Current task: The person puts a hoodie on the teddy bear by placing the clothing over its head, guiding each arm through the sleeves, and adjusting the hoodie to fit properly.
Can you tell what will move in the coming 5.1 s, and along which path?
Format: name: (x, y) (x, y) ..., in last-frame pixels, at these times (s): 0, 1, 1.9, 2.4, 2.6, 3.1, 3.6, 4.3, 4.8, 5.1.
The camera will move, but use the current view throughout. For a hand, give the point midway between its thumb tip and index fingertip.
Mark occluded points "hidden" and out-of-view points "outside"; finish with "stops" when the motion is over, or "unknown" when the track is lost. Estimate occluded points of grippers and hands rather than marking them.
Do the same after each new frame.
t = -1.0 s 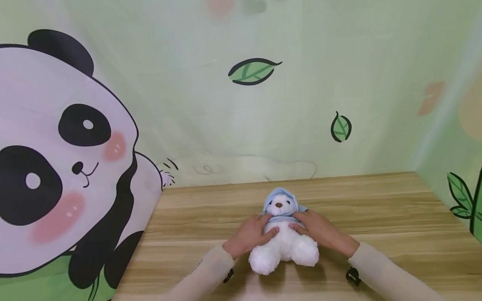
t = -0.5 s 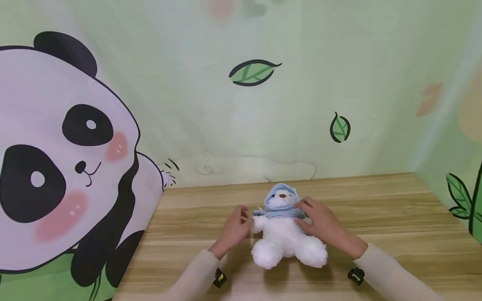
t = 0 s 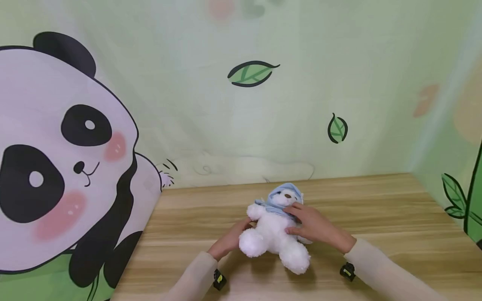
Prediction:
white teddy bear: (276, 229) (274, 224) (276, 224) (286, 226) (290, 226) (284, 229) stops
light blue toy hoodie: (278, 208) (279, 191) (279, 186) (282, 197) (285, 197) (278, 198) (278, 197) (281, 196) (282, 198) (282, 201)
left hand: (257, 222) (256, 205) (261, 203) (264, 210) (266, 212) (271, 215) (269, 212) (271, 211) (272, 216) (271, 219)
right hand: (279, 215) (277, 204) (276, 192) (294, 205) (296, 202) (281, 208) (282, 206) (285, 207) (285, 213) (286, 216)

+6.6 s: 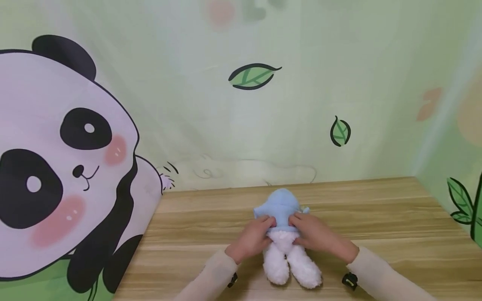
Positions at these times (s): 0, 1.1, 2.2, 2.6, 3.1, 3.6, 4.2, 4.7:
left hand: (267, 227) (272, 223) (272, 223) (269, 225) (267, 226) (266, 204) (272, 193) (273, 199)
right hand: (287, 228) (288, 227) (284, 224) (285, 228) (285, 228) (285, 204) (278, 192) (278, 199)

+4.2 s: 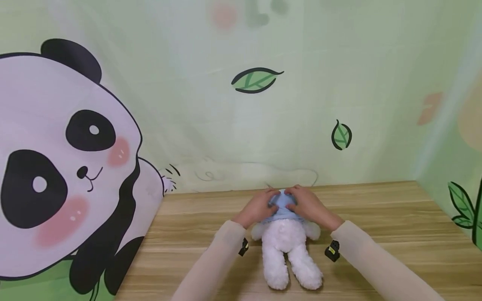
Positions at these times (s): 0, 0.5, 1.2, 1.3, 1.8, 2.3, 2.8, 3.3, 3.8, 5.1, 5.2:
light blue toy hoodie: (283, 207) (283, 209) (284, 208) (284, 208) (284, 208) (284, 209) (283, 210) (283, 213) (283, 217) (281, 219) (281, 220)
left hand: (274, 195) (274, 201) (274, 202) (274, 202) (274, 200) (274, 203) (274, 202) (274, 207) (271, 210) (269, 214) (269, 215)
right hand: (280, 195) (280, 201) (280, 201) (280, 201) (281, 200) (281, 202) (281, 203) (281, 207) (284, 210) (279, 217) (279, 216)

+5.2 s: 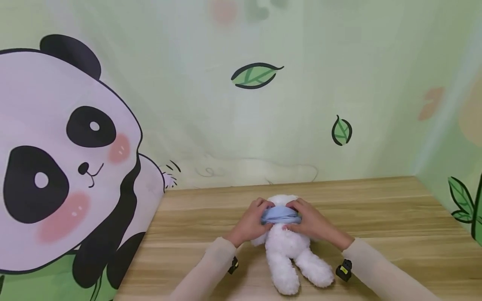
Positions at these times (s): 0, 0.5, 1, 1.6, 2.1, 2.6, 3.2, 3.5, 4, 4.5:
light blue toy hoodie: (281, 216) (280, 211) (282, 206) (283, 208) (284, 213) (286, 215) (287, 214) (288, 214) (285, 218) (286, 220)
left hand: (269, 210) (264, 217) (272, 220) (272, 220) (273, 221) (274, 220) (274, 224) (275, 221) (271, 232) (268, 239)
right hand: (279, 212) (288, 213) (295, 210) (288, 211) (289, 222) (291, 219) (292, 225) (289, 224) (288, 228) (296, 237)

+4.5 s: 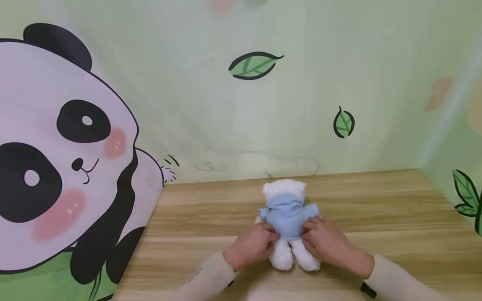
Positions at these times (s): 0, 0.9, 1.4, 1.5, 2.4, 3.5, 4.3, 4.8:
light blue toy hoodie: (286, 215) (283, 208) (285, 203) (285, 201) (283, 200) (285, 201) stops
left hand: (267, 234) (261, 223) (266, 207) (264, 204) (260, 203) (273, 211) (273, 210) (277, 207)
right hand: (296, 232) (286, 206) (287, 203) (287, 202) (303, 198) (290, 208) (289, 207) (291, 203)

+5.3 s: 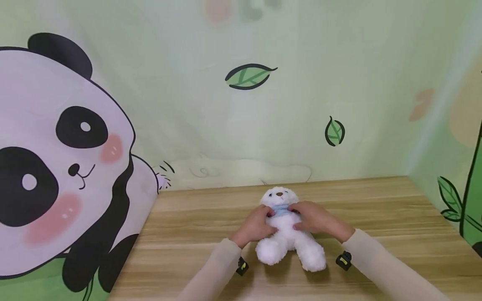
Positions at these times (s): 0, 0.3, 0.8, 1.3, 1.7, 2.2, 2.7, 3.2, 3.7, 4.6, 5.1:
light blue toy hoodie: (282, 209) (281, 213) (286, 220) stops
left hand: (270, 218) (269, 219) (270, 221) (282, 218) (282, 219) (282, 220) (279, 220) (280, 222) stops
right hand: (284, 213) (283, 216) (289, 219) (293, 218) (295, 217) (293, 219) (291, 217) (292, 215) stops

